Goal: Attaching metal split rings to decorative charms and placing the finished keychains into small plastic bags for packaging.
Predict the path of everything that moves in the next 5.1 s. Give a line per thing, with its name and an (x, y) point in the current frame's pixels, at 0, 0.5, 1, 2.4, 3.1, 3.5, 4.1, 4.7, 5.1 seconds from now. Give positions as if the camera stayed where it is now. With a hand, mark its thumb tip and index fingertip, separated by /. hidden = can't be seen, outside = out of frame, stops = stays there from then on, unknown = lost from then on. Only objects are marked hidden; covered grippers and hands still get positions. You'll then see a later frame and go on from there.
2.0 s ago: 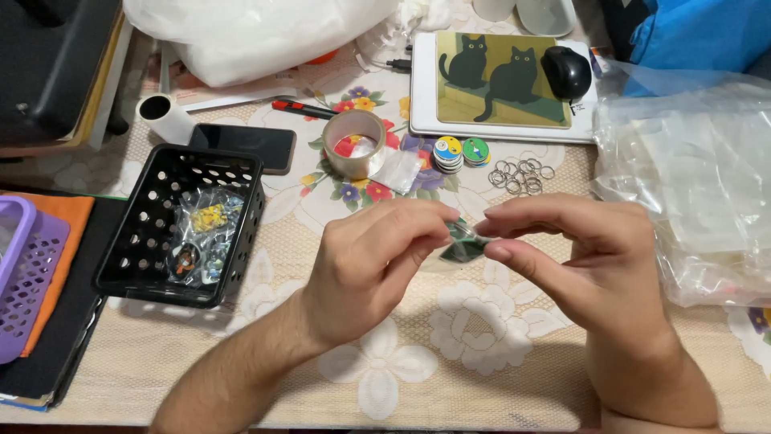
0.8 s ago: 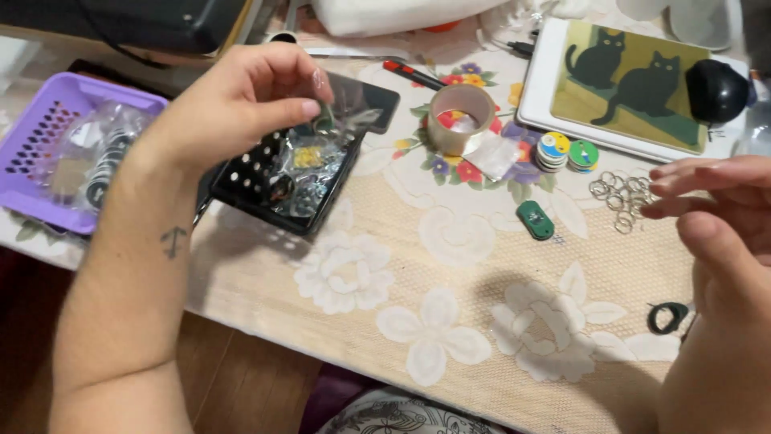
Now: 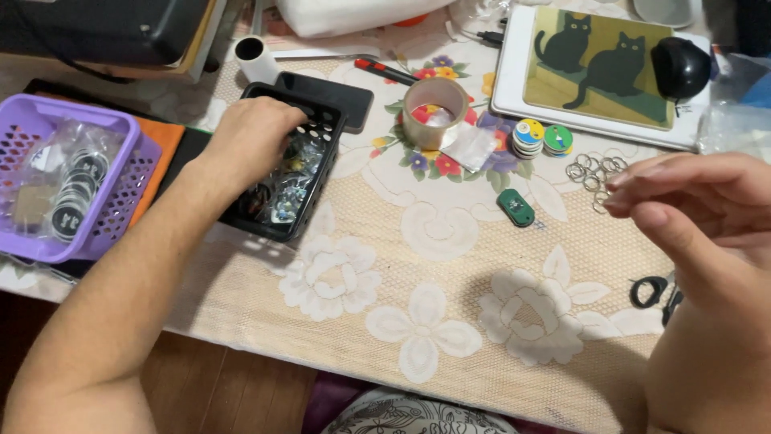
green tag charm: (516, 207) (516, 207) (516, 207) (497, 184) (473, 227) (471, 231) (484, 217) (484, 224) (483, 229)
metal split ring: hidden hidden hidden (579, 175) (498, 221) (493, 226) (504, 211) (499, 225) (497, 230)
left hand: (272, 134)/(298, 127) (464, 181)/(468, 181) (450, 161)/(462, 149) (511, 200)/(517, 152) (503, 238)/(497, 229) (490, 228)/(491, 227) (491, 218)/(495, 216) (498, 228)/(499, 217) (499, 237)/(495, 227)
right hand: (642, 213)/(653, 177) (507, 147)/(497, 142) (509, 164)/(498, 146) (579, 179)/(589, 158) (502, 225)/(500, 213) (501, 229)/(503, 221) (514, 214)/(511, 205) (507, 221)/(502, 216) (507, 224)/(500, 221)

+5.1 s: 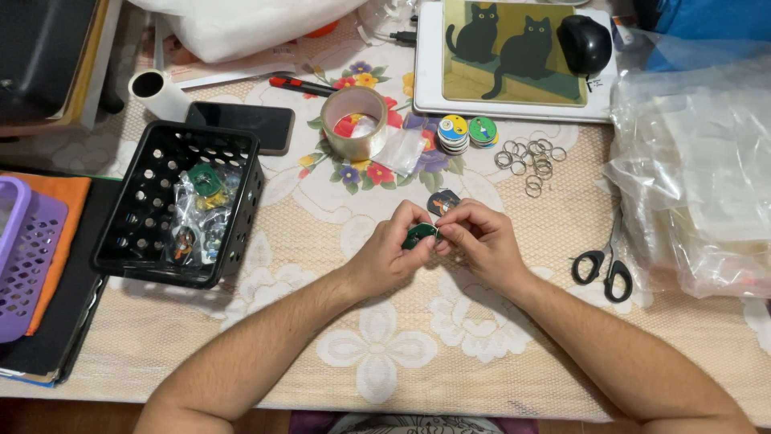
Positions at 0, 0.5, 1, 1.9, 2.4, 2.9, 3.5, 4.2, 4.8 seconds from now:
green tag charm: (418, 234) (417, 241) (406, 232) (420, 229) (420, 229) (424, 229) (417, 224) (444, 215) (467, 208)
left hand: (434, 239)/(430, 229) (426, 241)/(419, 237) (419, 234)/(417, 237) (432, 233)/(429, 227) (434, 231)/(432, 227) (438, 230)/(436, 225) (438, 226)/(435, 219) (484, 276)/(489, 256) (530, 391)/(540, 391)
right hand: (444, 223)/(437, 221) (442, 227)/(437, 229) (434, 232)/(427, 217) (441, 229)/(436, 225) (442, 226)/(437, 223) (447, 217)/(443, 214) (444, 219)/(433, 209) (448, 205)/(444, 208) (431, 221)/(433, 207)

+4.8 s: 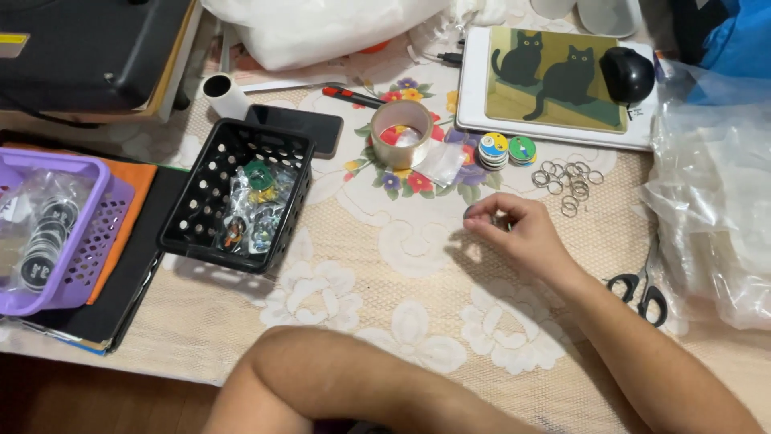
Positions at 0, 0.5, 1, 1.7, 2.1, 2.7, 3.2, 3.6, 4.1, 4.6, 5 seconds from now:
green tag charm: (501, 222) hidden hidden hidden (523, 160) (513, 243) (526, 183) (575, 236) (550, 249) (515, 232) (502, 222)
metal split ring: hidden hidden hidden hidden hidden hidden hidden (632, 270) (601, 279) hidden hidden
small clear plastic bag: hidden hidden hidden (431, 161) (453, 165) (470, 161) (485, 171) (499, 194) (512, 207) (517, 228) (512, 218)
left hand: (569, 395)/(579, 396) (433, 211)/(430, 200) (431, 207)/(429, 188) (433, 204)/(427, 173) (449, 203)/(436, 162) (459, 157)/(464, 148) (481, 176)/(478, 168) (509, 215)/(498, 208) (521, 246)/(517, 231) (506, 216)/(521, 209) (495, 198)/(523, 194)
right hand: (465, 232)/(468, 219) (451, 180)/(451, 175) (442, 162)/(447, 165) (443, 156)/(449, 164) (481, 152)/(483, 142) (497, 193)/(498, 193) (529, 187)/(543, 168) (606, 261)/(635, 253) (603, 274)/(600, 265) (519, 228)/(531, 219) (540, 215)/(559, 175)

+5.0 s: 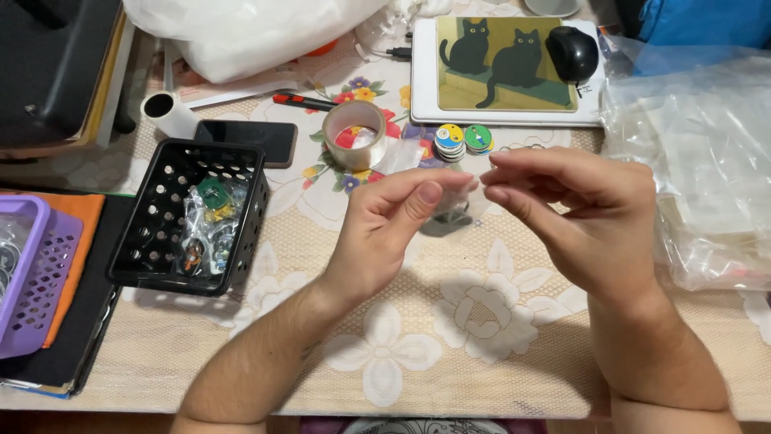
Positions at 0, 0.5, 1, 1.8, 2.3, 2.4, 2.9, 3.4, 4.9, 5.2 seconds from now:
green tag charm: (451, 210) (472, 225) (341, 203) (233, 185) (227, 188) stops
small clear plastic bag: (455, 205) (460, 213) (296, 189) (228, 189) (222, 190) stops
black and orange tag charm: (447, 210) (447, 210) (447, 210) (447, 210) (447, 210) (447, 210) (455, 218) (431, 212) (426, 194) (428, 198)
metal split ring: hidden hidden hidden hidden hidden hidden (495, 164) (447, 189) (444, 196) (444, 197)
left hand: (436, 187)/(467, 180) (457, 248)/(480, 173) (335, 186)/(332, 182) (224, 174)/(210, 164) (295, 171)/(283, 158) (385, 215)/(380, 205) (452, 226)/(456, 203) (435, 202)/(441, 177) (434, 196)/(442, 188) (448, 207)/(448, 188)
right hand: (485, 199)/(497, 157) (493, 190)/(504, 161) (502, 185)/(522, 139) (480, 200)/(483, 162) (501, 149)/(512, 132) (528, 135)/(531, 128) (498, 177)/(498, 169) (450, 200)/(454, 199) (438, 212)/(448, 185) (440, 209)/(446, 185)

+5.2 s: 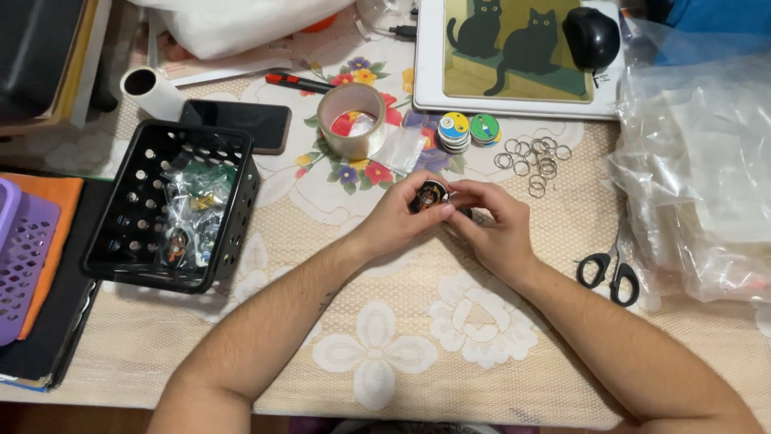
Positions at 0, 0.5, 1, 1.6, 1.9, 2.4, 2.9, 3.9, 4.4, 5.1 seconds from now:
black and orange tag charm: (429, 197) (425, 195) (432, 193) (434, 196) (430, 198) (429, 197) (433, 205) (431, 213) (431, 229) (434, 230)
metal split ring: (447, 197) (444, 196) (447, 192) (445, 196) (444, 197) (446, 197) (448, 200) (445, 207) (444, 223) (444, 223)
left hand: (450, 207)/(451, 186) (448, 206)/(450, 191) (438, 190)/(446, 195) (439, 198)/(440, 201) (439, 200)/(436, 200) (440, 197)/(439, 194) (448, 207)/(449, 203) (446, 219)/(430, 220) (438, 229)/(426, 236) (446, 231)/(437, 233)
right hand: (441, 209)/(450, 183) (446, 204)/(445, 198) (443, 206)/(446, 201) (447, 207)/(446, 207) (447, 207)/(448, 209) (453, 203)/(454, 197) (454, 198)/(455, 193) (455, 203)/(455, 200) (451, 214)/(452, 212) (449, 220)/(440, 229)

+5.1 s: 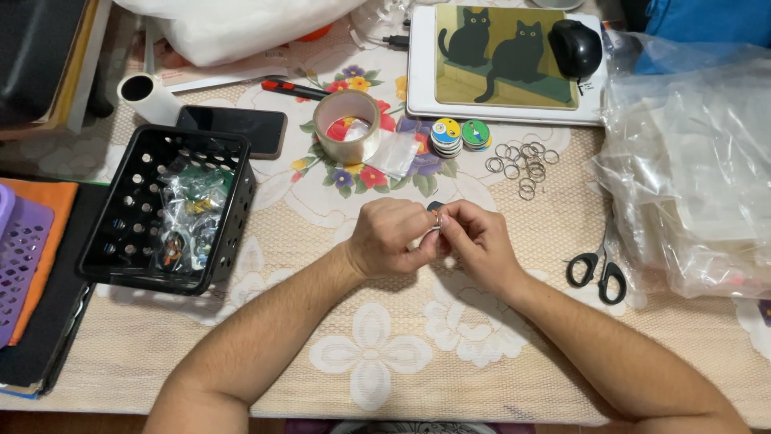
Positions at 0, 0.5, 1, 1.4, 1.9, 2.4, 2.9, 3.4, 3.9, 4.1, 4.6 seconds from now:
black and orange tag charm: (428, 229) (431, 215) (441, 212) (433, 212) (488, 214) (478, 223) hidden hidden hidden hidden (488, 150)
metal split ring: (437, 223) (447, 213) (449, 210) (451, 203) (489, 190) hidden hidden hidden hidden hidden hidden
left hand: (440, 230)/(430, 232) (439, 220)/(450, 212) (443, 215)/(445, 205) (446, 215)/(443, 208) (407, 177)/(401, 157) (393, 166)/(393, 161) (386, 162)/(384, 156) (388, 160)/(385, 154) (389, 186)/(384, 179) (403, 185)/(379, 185) (422, 183)/(398, 179)
right hand: (442, 220)/(434, 229) (448, 211)/(443, 216) (449, 210)/(442, 211) (457, 200)/(450, 197) (493, 180)/(479, 175) (465, 192)/(457, 189) (417, 149)/(407, 148) (405, 147)/(400, 147) (397, 151)/(396, 155) (398, 158)/(396, 162) (452, 146)/(446, 136)

